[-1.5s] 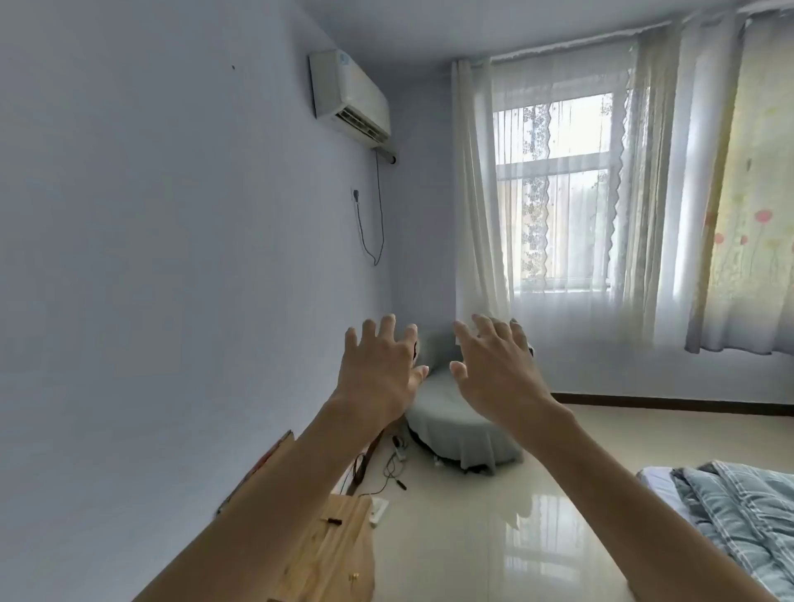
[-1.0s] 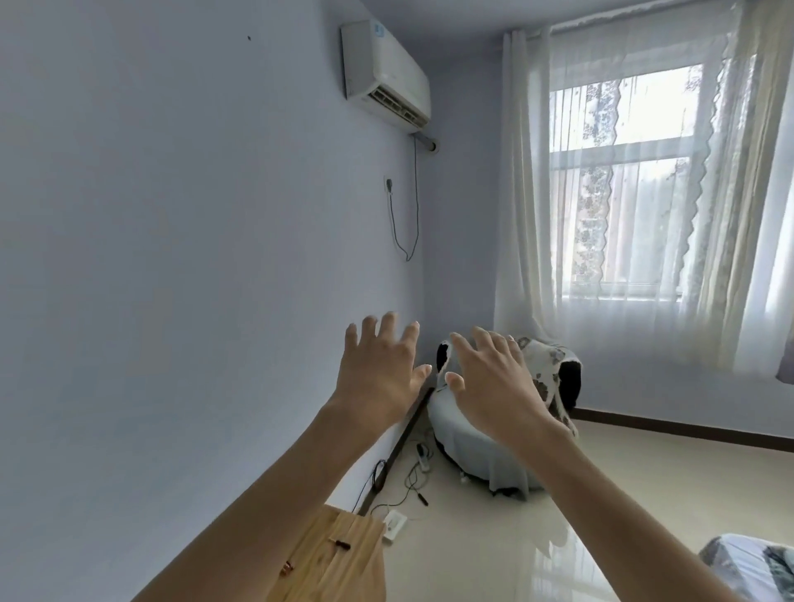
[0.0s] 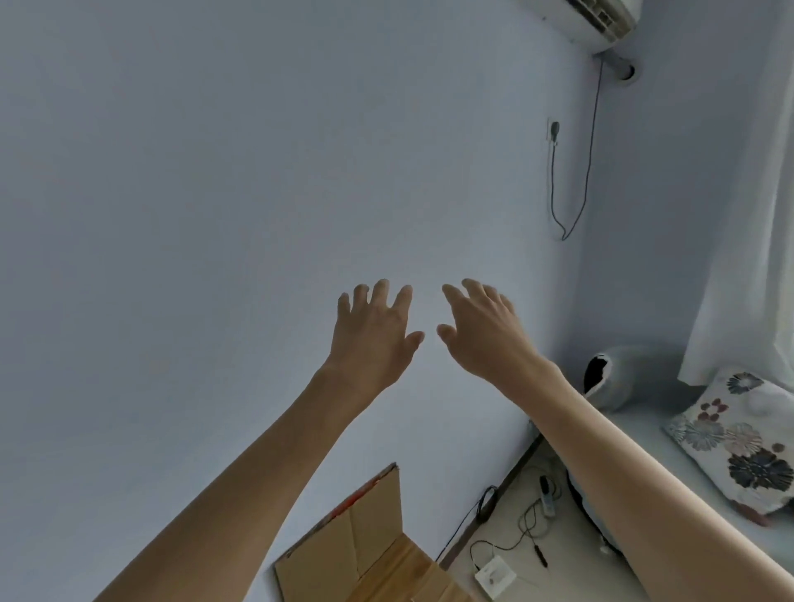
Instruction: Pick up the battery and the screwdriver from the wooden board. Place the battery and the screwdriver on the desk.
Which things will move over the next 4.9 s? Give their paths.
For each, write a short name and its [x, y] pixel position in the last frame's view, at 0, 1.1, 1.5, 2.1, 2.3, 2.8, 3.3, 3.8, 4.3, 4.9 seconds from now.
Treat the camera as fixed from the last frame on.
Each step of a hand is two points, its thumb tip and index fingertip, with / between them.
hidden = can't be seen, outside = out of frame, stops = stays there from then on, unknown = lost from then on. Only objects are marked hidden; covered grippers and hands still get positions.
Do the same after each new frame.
bunch of red and blue batteries: outside outside outside outside outside outside outside [373, 586] [438, 504] [630, 402]
small black-handled screwdriver: outside outside outside outside outside outside outside [418, 593] [465, 519] [682, 438]
left hand: [419, 329]/[403, 284] [368, 498]/[350, 480] [376, 588]/[360, 564] outside outside outside outside [380, 598]/[373, 578] [443, 513]/[435, 494] [641, 414]/[630, 396]
right hand: [444, 324]/[453, 295] [400, 457]/[399, 447] [413, 547]/[413, 541] outside/[418, 592] outside/[418, 598] outside outside [416, 587]/[417, 586] [465, 512]/[462, 511] [683, 432]/[676, 428]

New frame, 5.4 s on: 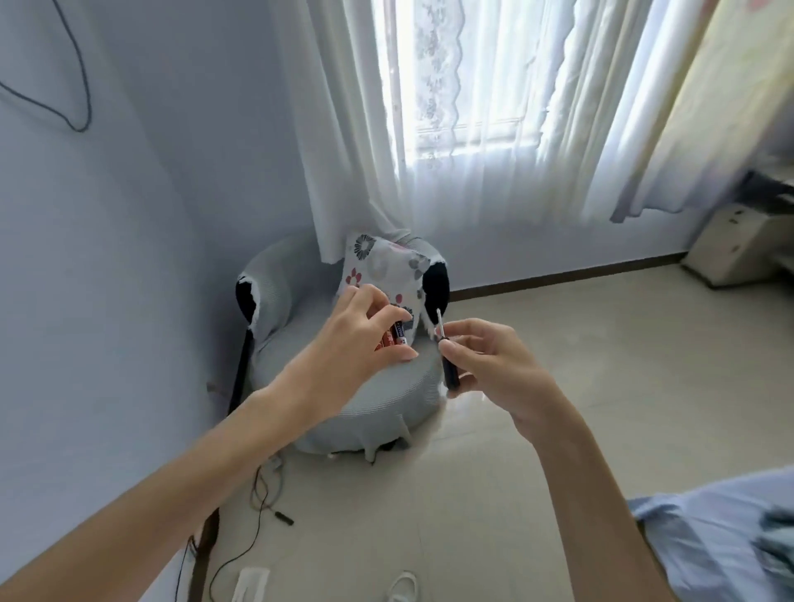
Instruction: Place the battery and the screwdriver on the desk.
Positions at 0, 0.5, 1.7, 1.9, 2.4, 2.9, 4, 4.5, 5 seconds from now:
bunch of red and blue batteries: [393, 334] [499, 223] outside outside outside outside outside outside outside
small black-handled screwdriver: [447, 353] [531, 278] outside outside outside outside outside outside outside
left hand: [410, 350]/[402, 316] [512, 235]/[513, 219] outside outside outside outside outside outside outside
right hand: [445, 346]/[438, 340] [534, 258]/[530, 253] outside outside outside outside outside outside outside

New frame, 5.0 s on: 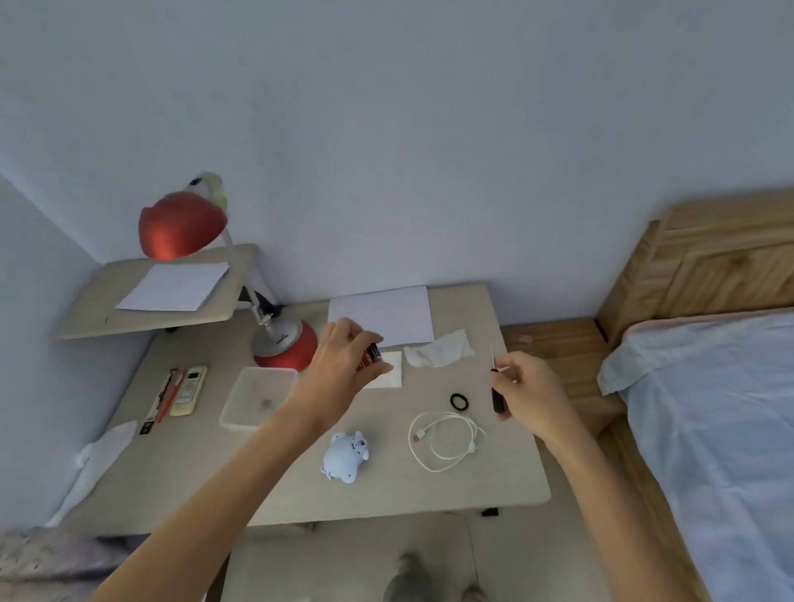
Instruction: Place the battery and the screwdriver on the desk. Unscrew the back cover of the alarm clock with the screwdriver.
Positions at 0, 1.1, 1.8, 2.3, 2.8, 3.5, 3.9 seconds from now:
bunch of red and blue batteries: [368, 356] [385, 380] [382, 374] stops
small black-handled screwdriver: [496, 382] [486, 402] [487, 390] [450, 371] [386, 407] [384, 438] [385, 437]
light blue animal-shaped alarm clock: [345, 457] [345, 457] [345, 457] [350, 456] [362, 454] stops
light blue battery cover: hidden [343, 449] [343, 449] [345, 457] [357, 454] stops
left hand: [386, 364]/[376, 337] [389, 386]/[389, 369] [349, 444]/[338, 414] [363, 474]/[350, 444] [368, 474]/[364, 437] [366, 477]/[369, 439] [367, 475]/[371, 437]
right hand: [495, 373]/[490, 370] [488, 409]/[491, 402] [490, 393]/[491, 389] [455, 372]/[451, 372] [388, 409]/[381, 409] [391, 440]/[384, 441] [389, 434]/[389, 441]

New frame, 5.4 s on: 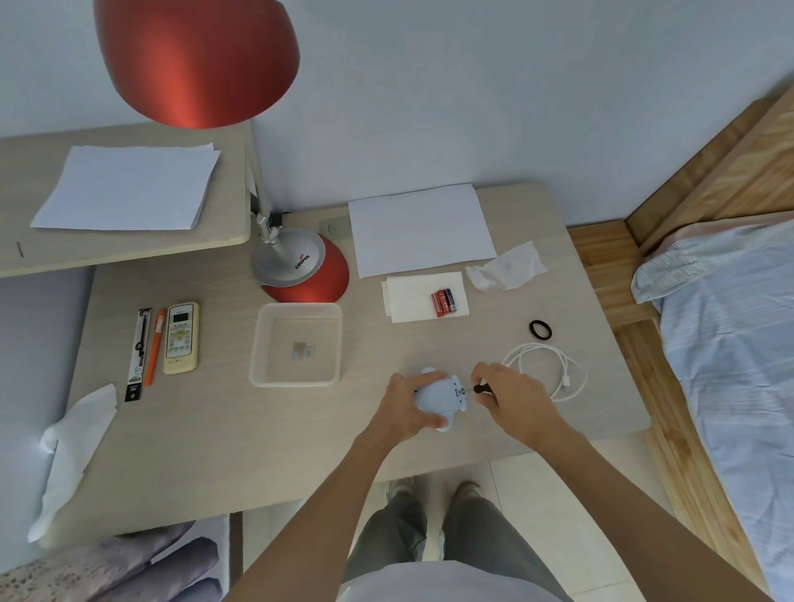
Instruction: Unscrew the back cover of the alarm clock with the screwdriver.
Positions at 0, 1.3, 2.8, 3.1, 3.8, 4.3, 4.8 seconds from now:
small black-handled screwdriver: [479, 389] [477, 391] [451, 356] [456, 360] [449, 365] stops
light blue animal-shaped alarm clock: [440, 397] [440, 397] [397, 397] stops
light blue battery cover: [435, 397] [436, 398] [394, 398] [395, 398] [396, 399] [398, 401] [408, 401]
left hand: [452, 424]/[447, 379] [449, 423]/[443, 377] [404, 422]/[396, 375] [404, 421]/[396, 374] [403, 421]/[395, 372] [384, 425]/[385, 378] [376, 418]/[409, 382]
right hand: [482, 393]/[479, 385] [474, 389]/[483, 393] [445, 362]/[454, 363] [451, 362]/[462, 371] [417, 413]/[404, 371] [408, 416]/[405, 385] [412, 414]/[400, 388]

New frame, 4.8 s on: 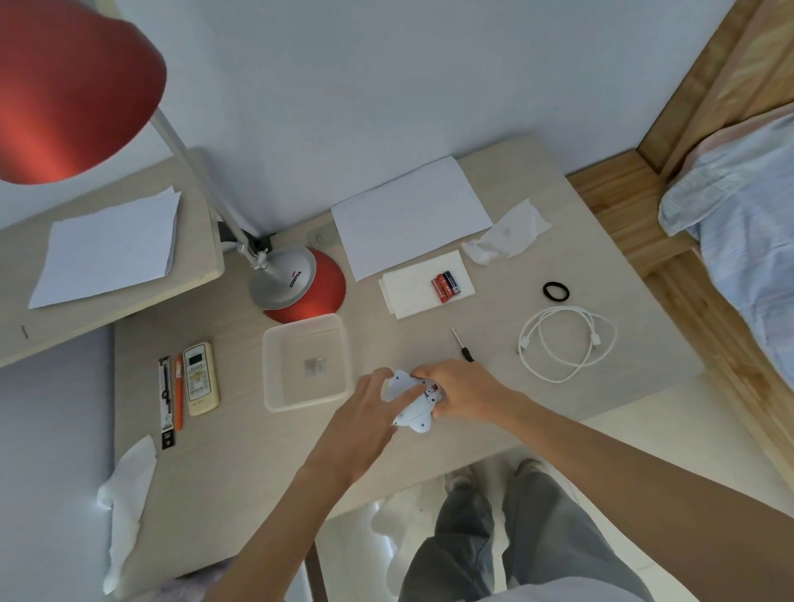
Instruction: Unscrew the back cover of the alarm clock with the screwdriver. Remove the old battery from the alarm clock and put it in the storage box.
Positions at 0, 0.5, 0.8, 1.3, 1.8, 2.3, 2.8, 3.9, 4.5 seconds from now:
light blue battery cover: [409, 402] [415, 397] [410, 398] [399, 398] [331, 455] [317, 449] stops
left hand: [396, 421]/[422, 377] [409, 424]/[432, 380] [413, 421]/[431, 376] [409, 421]/[422, 385] [358, 486]/[362, 439] [376, 461]/[378, 423] [412, 420]/[417, 374] [407, 425]/[422, 376] [412, 406]/[410, 377]

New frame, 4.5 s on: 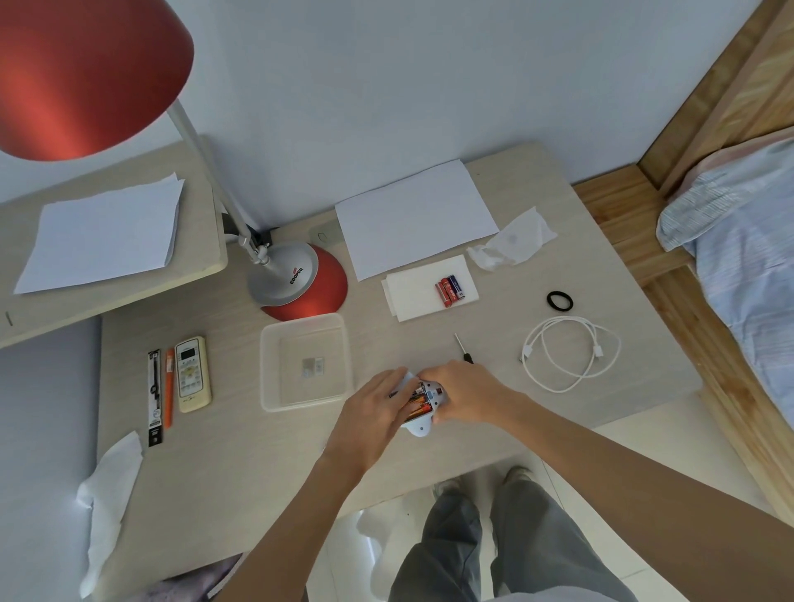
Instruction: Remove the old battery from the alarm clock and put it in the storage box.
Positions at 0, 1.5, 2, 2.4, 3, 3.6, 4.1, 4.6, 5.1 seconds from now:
blue and white battery: [399, 390] [316, 366] [320, 373] stops
orange battery: [417, 402] [417, 402] [417, 402] [417, 402] [420, 412] [424, 427] [422, 424] [413, 415] [331, 364]
left hand: [412, 411]/[411, 381] [322, 367]/[315, 374] [381, 403]/[372, 378] [427, 436]/[426, 390] [415, 446]/[436, 419] [420, 432]/[430, 393] [441, 427]/[421, 395] [429, 413]/[421, 401] [343, 368]/[339, 361]
right hand: [428, 419]/[418, 388] [427, 419]/[421, 385] [427, 420]/[422, 386] [431, 427]/[427, 390] [435, 428]/[427, 390] [438, 426]/[427, 390] [428, 430]/[427, 394] stops

